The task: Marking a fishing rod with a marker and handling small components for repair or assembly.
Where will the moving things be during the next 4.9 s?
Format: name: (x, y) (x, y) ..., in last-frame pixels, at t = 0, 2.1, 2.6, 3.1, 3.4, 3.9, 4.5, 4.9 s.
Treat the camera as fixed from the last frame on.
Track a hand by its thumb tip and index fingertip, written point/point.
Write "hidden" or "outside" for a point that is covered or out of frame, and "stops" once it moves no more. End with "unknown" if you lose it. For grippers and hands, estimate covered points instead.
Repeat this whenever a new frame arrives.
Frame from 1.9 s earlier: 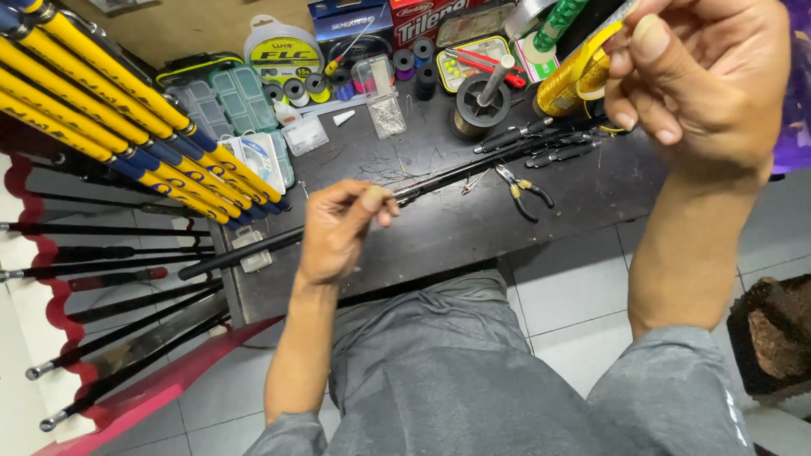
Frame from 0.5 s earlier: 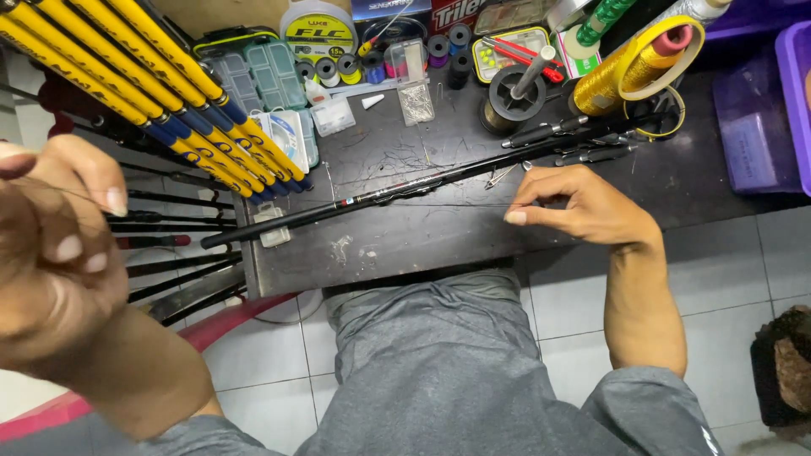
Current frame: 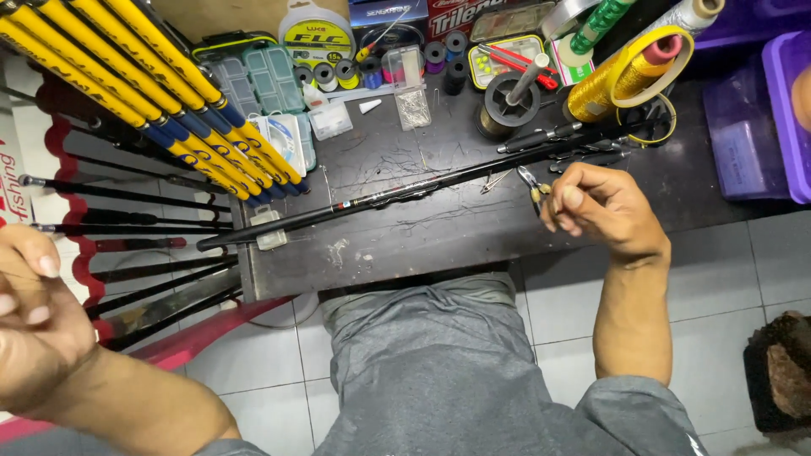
thin dark fishing line: (298, 231) (93, 240) (88, 221) (100, 170) (72, 162) (75, 150) (81, 144) (80, 120)
left hand: outside/(1, 313) (46, 223)/(67, 223) (42, 210)/(56, 204) (31, 152)/(69, 142) (0, 216)/(59, 214) (8, 139)/(58, 211) (113, 140)/(131, 146) (121, 119)/(137, 121)

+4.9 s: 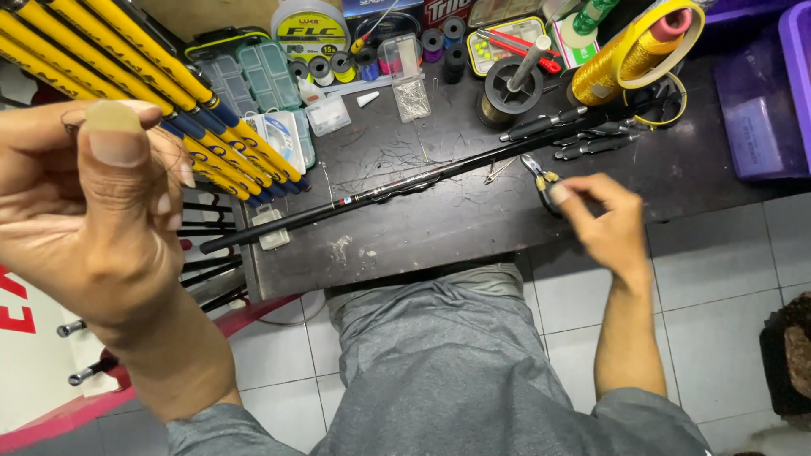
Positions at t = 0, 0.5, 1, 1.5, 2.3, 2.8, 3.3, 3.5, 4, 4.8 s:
thin dark fishing line: (73, 124) (117, 129) (117, 132) (456, 193) (383, 166) (391, 171) (400, 159) (414, 162) (430, 171) (718, 20)
left hand: (114, 121)/(132, 122) (39, 138)/(87, 138) (26, 158)/(71, 181) outside/(23, 167) (22, 164)/(42, 224) (17, 209)/(31, 192) (20, 196)/(48, 191) (24, 209)/(52, 197) (73, 242)/(95, 254) (340, 218)/(323, 192)
right hand: (558, 191)/(559, 188) (412, 186)/(397, 162) (374, 207)/(380, 190) (510, 209)/(503, 217) (741, 140)/(711, 151) (798, 136)/(778, 139) outside outside outside outside

